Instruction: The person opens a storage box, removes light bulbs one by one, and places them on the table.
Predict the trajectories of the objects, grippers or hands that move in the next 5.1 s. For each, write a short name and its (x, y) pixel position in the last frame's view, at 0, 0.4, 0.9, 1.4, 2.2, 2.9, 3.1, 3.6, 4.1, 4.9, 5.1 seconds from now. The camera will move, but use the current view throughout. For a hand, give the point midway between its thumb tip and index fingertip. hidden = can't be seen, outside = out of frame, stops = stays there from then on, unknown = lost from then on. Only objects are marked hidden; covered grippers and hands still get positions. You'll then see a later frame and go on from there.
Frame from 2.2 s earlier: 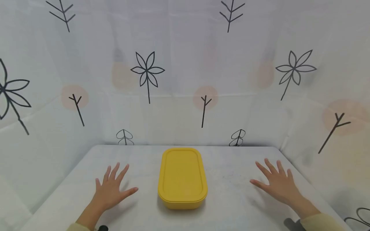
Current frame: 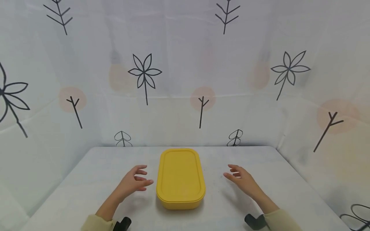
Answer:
yellow box lid: (181, 175) (181, 175) (181, 175) (181, 175) (181, 175) (181, 173) (180, 172) (178, 170) (174, 167) (164, 165) (161, 165)
left hand: (155, 174) (159, 175) (161, 176) (164, 178) (165, 178) (165, 176) (164, 175) (162, 173) (158, 169) (147, 168) (144, 168)
right hand: (232, 171) (224, 171) (215, 173) (209, 175) (207, 178) (206, 176) (206, 175) (205, 173) (202, 170) (192, 169) (189, 169)

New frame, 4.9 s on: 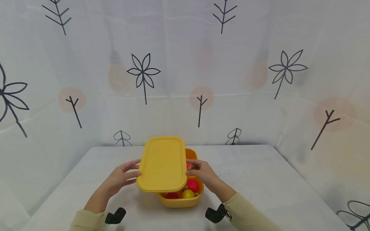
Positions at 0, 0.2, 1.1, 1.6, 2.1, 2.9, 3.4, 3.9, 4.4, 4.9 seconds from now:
yellow box lid: (163, 164) (160, 164) (147, 166) (139, 167) (132, 167) (119, 169) (118, 177) (121, 181) stops
left hand: (146, 166) (143, 167) (129, 170) (121, 171) (112, 172) (100, 175) (100, 182) (104, 185) stops
right hand: (190, 167) (188, 168) (175, 172) (167, 171) (158, 173) (143, 176) (140, 185) (143, 190) (143, 194) (137, 188)

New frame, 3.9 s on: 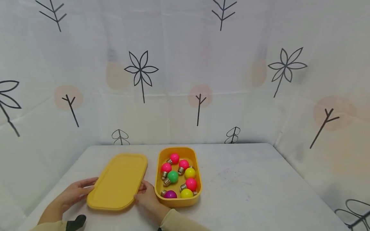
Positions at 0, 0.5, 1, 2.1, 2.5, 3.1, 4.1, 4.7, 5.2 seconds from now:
left hand: (102, 184) (103, 188) (103, 185) (139, 173) (152, 173) (162, 178) stops
right hand: (141, 190) (142, 194) (135, 188) (152, 165) (159, 162) (167, 158) (172, 159) (173, 166) (171, 171)

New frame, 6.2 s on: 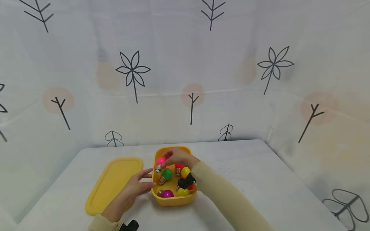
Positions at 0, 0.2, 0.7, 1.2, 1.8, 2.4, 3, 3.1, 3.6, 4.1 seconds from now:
pink light bulb: (161, 164) (164, 161) (173, 156) (183, 153) (199, 149) (205, 153) (206, 158) stops
right hand: (167, 163) (170, 161) (180, 155) (190, 152) (206, 148) (213, 152) (215, 158) (214, 158) (214, 157) (213, 149)

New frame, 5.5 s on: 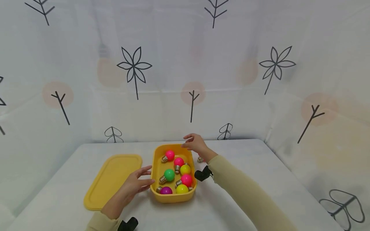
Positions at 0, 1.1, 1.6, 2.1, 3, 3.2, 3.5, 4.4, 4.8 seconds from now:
pink light bulb: (169, 156) (169, 156) (168, 155) (167, 158) (164, 154) (164, 153) (164, 151) (177, 150) (185, 153)
right hand: (188, 142) (174, 149) (174, 154) (173, 157) (169, 154) (169, 153) (170, 152) (183, 150) (191, 153)

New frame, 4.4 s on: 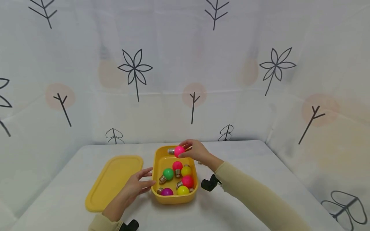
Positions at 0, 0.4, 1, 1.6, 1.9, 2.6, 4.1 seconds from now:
pink light bulb: (178, 152) (186, 154) (198, 157) (209, 161) (211, 162) (212, 165) (210, 171)
right hand: (184, 152) (192, 155) (204, 157) (215, 161) (218, 162) (218, 165) (217, 155)

